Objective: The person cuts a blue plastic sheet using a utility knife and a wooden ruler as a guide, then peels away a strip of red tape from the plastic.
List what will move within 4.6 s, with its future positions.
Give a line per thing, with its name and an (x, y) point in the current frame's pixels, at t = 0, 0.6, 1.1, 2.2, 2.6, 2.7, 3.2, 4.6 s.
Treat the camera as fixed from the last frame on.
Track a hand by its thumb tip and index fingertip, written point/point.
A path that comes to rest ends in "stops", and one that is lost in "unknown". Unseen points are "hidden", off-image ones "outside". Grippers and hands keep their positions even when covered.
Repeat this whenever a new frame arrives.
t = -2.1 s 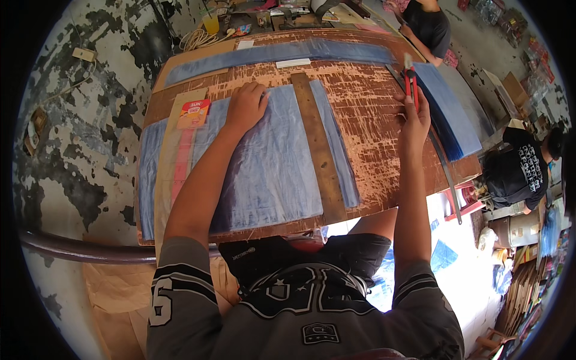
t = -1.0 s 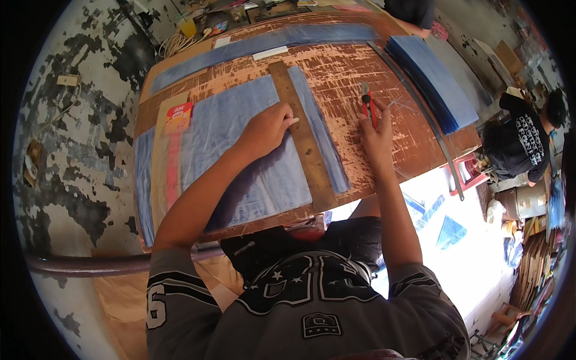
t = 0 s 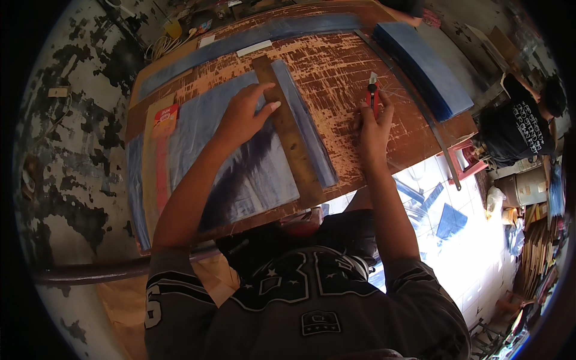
red utility knife: (373, 95) (354, 97) (296, 75) (284, 74) (292, 93) (297, 102) (312, 144) (376, 145)
left hand: (278, 105)/(273, 85) (288, 140)/(271, 100) (288, 138)/(275, 104) (297, 144)/(279, 108) (298, 145)/(280, 107) (298, 146)/(281, 108) (298, 145)/(280, 108) (294, 146)/(275, 103)
right hand: (364, 104)/(378, 93) (350, 107)/(359, 91) (300, 84)/(298, 69) (288, 79)/(283, 68) (298, 99)/(291, 84) (303, 110)/(295, 94) (321, 157)/(314, 134) (375, 171)/(376, 155)

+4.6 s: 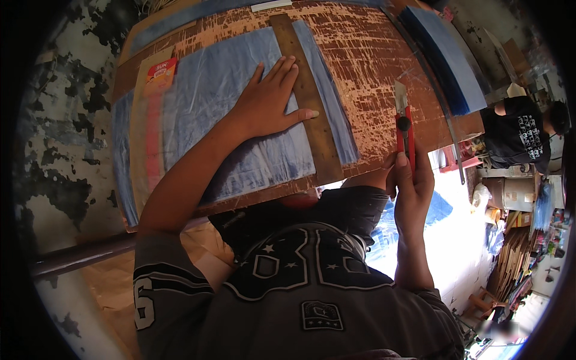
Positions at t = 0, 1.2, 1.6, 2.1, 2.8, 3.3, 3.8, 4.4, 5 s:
red utility knife: (404, 128) (396, 136) (358, 144) (340, 144) (341, 143) (348, 169) (351, 186) (402, 157) (313, 32)
right hand: (402, 155)/(400, 138) (400, 153)/(409, 131) (371, 163)/(369, 131) (352, 165)/(347, 129) (353, 172)/(346, 139) (359, 203)/(353, 168) (360, 226)/(356, 189) (403, 179)/(407, 148) (320, 39)/(312, 23)

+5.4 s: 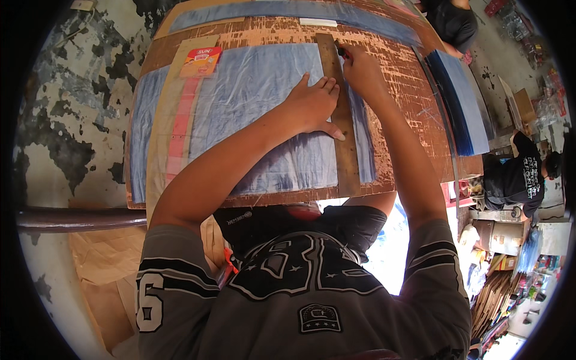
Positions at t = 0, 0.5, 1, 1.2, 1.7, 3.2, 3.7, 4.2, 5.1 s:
red utility knife: (342, 52) (343, 54) (352, 82) (356, 110) (366, 189) (417, 124) stops
brown wooden ruler: (341, 112) (341, 112) (341, 112) (341, 112) (341, 112) (325, 96) (299, 78) stops
long metal ruler: (445, 129) (445, 129) (445, 129) (445, 129) (445, 129) (445, 129) (453, 137) (453, 150) (350, 161)
left hand: (338, 139)/(333, 84) (337, 138)/(333, 85) (338, 138)/(335, 84) (337, 138)/(333, 85) (337, 140)/(334, 85) (325, 103)/(305, 61) (299, 83)/(278, 45) (313, 56)/(305, 44) (321, 43)/(317, 39)
right hand: (349, 58)/(343, 45) (349, 60)/(344, 49) (357, 88)/(353, 75) (361, 119)/(357, 102) (371, 217)/(372, 193) (452, 152)/(463, 150) (454, 171)/(457, 171) (425, 209)/(424, 214) (351, 219)/(341, 224)

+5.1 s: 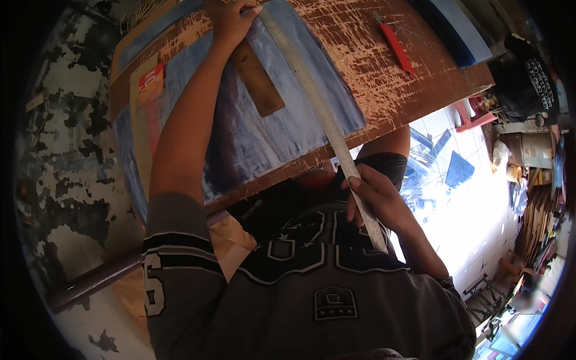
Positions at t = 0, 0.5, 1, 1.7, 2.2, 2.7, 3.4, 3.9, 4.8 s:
long metal ruler: (324, 115) (327, 120) (328, 119) (445, 61) (440, 59) (432, 44) stops
left hand: (259, 7)/(255, 5) (257, 8)/(254, 5) (259, 7)/(254, 4) (257, 10)/(253, 8) (255, 11)/(250, 10) (250, 12)/(246, 11) (247, 10)/(244, 8) (249, 13)/(247, 9) (256, 11)/(254, 7)
right hand: (355, 178)/(347, 186) (351, 177)/(341, 186) (354, 177)/(342, 185) (451, 97)/(441, 99) (446, 87)/(455, 73) (437, 67)/(442, 64) (433, 57)/(439, 56) (433, 55)/(440, 55) (442, 58)/(450, 61)

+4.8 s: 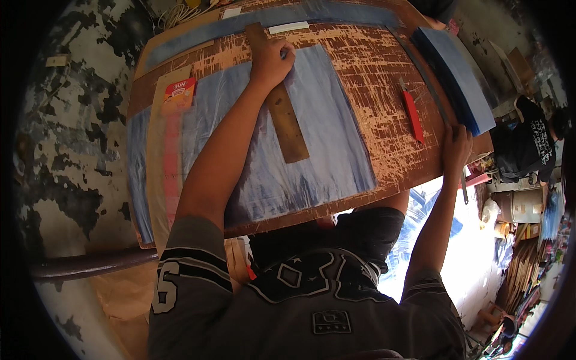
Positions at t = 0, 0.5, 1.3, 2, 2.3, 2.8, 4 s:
brown wooden ruler: (277, 92) (277, 92) (277, 92) (277, 92) (277, 92) (272, 91) (302, 99)
left hand: (292, 52)/(291, 48) (287, 47)/(289, 44) (277, 47)/(282, 42) (268, 43)/(275, 36) (267, 42)/(273, 36) (260, 46)/(250, 38) (301, 44)/(273, 24)
right hand: (449, 125)/(456, 127) (450, 125)/(456, 128) (449, 127)/(454, 129) (453, 127)/(455, 129) (453, 128)/(456, 128) (453, 129)/(456, 128) (390, 175)/(395, 165)

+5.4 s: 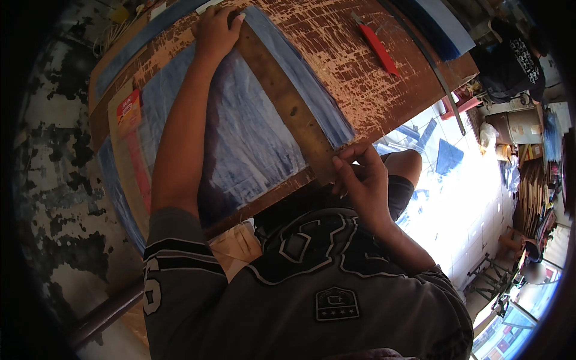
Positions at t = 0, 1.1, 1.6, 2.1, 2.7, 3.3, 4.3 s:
brown wooden ruler: (282, 94) (283, 87) (287, 84) (287, 83) (288, 93) (286, 92) (280, 90)

